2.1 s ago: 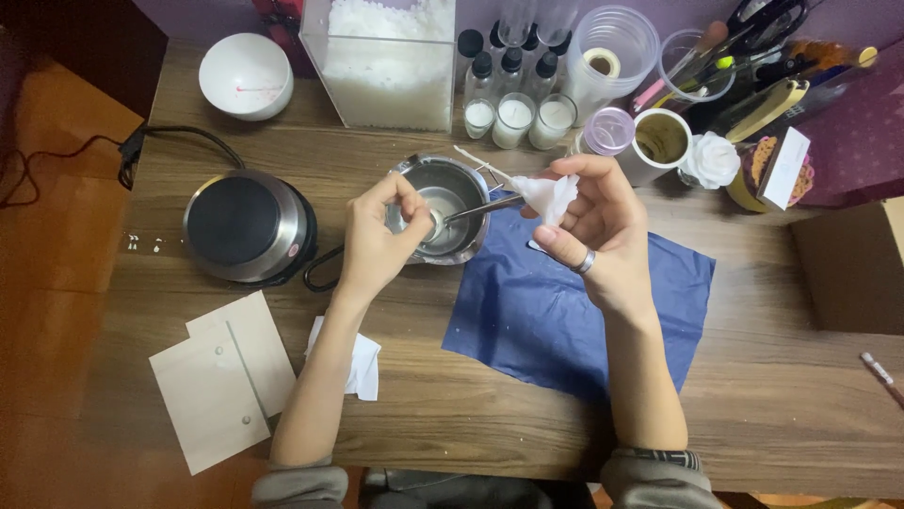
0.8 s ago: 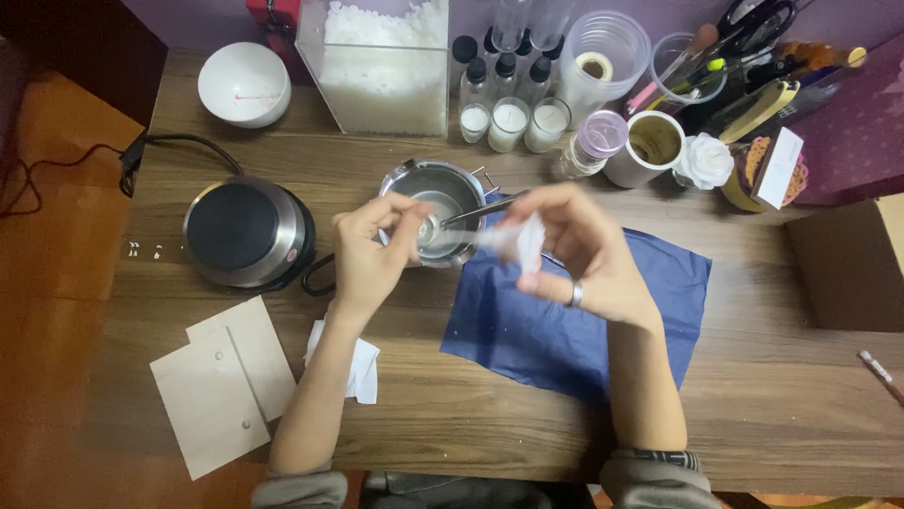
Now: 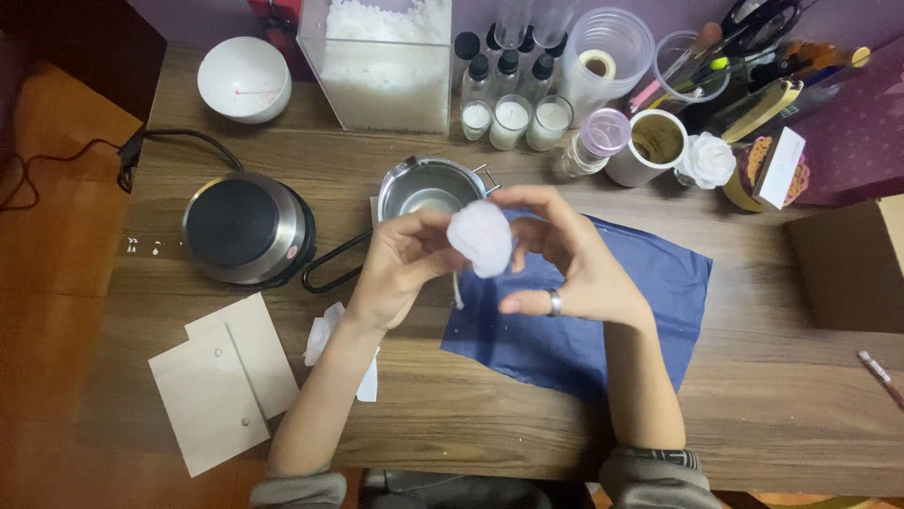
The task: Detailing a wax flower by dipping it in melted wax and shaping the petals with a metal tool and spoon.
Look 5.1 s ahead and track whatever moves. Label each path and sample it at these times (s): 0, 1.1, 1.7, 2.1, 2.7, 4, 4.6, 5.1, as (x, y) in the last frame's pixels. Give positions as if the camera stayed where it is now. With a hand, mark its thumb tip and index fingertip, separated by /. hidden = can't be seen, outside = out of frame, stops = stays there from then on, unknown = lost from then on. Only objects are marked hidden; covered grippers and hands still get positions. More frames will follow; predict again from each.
pale pink wax flower with wick: (479, 238) (497, 239) (504, 242) (503, 249) (503, 248) (519, 246) stops
left hand: (470, 257)/(469, 225) (474, 247)/(479, 245) (481, 253)/(485, 245) (479, 255)/(482, 250) (482, 259)/(484, 249) (484, 267)/(491, 246) (484, 264)/(489, 240) (475, 260)/(482, 242)
right hand: (497, 311)/(496, 196) (487, 268)/(485, 235) (490, 268)/(489, 236) (489, 270)/(491, 241) (492, 269)/(487, 240) (497, 278)/(489, 254) (491, 275)/(491, 251) (479, 273)/(488, 245)

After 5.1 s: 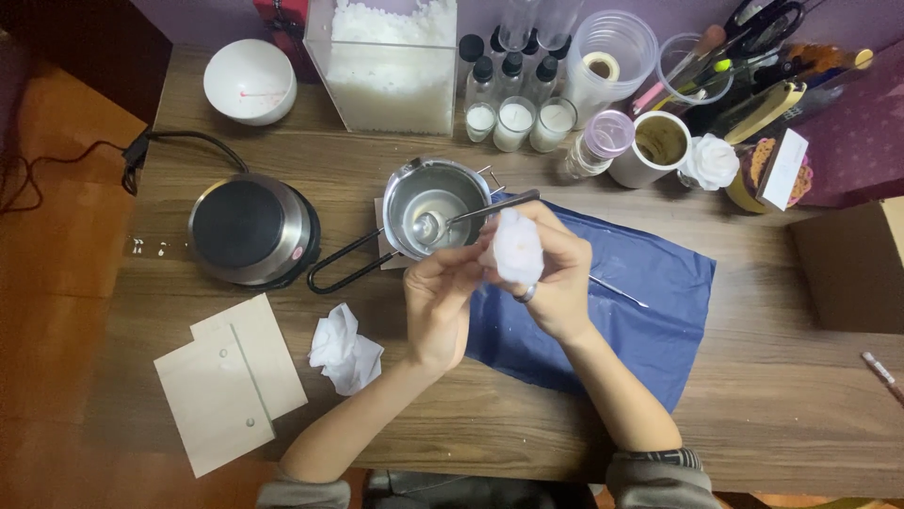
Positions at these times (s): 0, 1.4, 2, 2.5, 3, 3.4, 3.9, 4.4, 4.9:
pale pink wax flower with wick: (516, 246) (480, 282) (490, 270) (686, 164) (662, 143) (655, 143) (657, 143) (649, 136) (649, 136)
left hand: (478, 261)/(484, 242) (496, 279)/(483, 261) (509, 277)/(483, 247) (522, 256)/(508, 218) (499, 246)/(492, 219) (501, 247)/(499, 223) (504, 248)/(503, 229) (503, 245)/(502, 226) (436, 205)/(436, 219)
right hand: (482, 274)/(490, 245) (514, 268)/(512, 249) (482, 296)/(486, 238) (669, 177)/(686, 143) (672, 145)/(672, 143) (666, 147)/(671, 146) (666, 149)/(674, 135) (713, 123)/(706, 118) outside/(836, 242)

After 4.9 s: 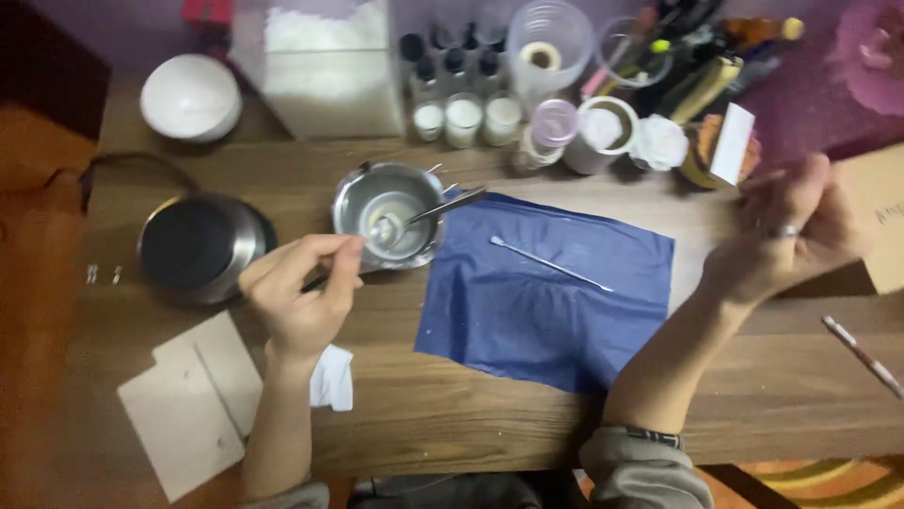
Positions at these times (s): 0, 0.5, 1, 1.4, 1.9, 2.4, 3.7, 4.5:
metal spoon: (428, 213) (428, 213) (403, 206) (405, 224) (408, 215) (417, 221) (533, 262) (431, 215)
left hand: (353, 232)/(357, 245) (390, 296)/(394, 300) (431, 332)/(408, 349) (431, 352)/(410, 367) (438, 350)/(420, 366) (439, 350)/(424, 364) (425, 342)/(418, 344) (440, 339)/(433, 341)
right hand: (822, 165)/(757, 207) (509, 231)/(516, 231) (432, 187)/(423, 186) (442, 203)/(428, 205) (435, 200)/(429, 200) (458, 198)/(446, 203) (611, 235)/(594, 239) (478, 188)/(466, 195)

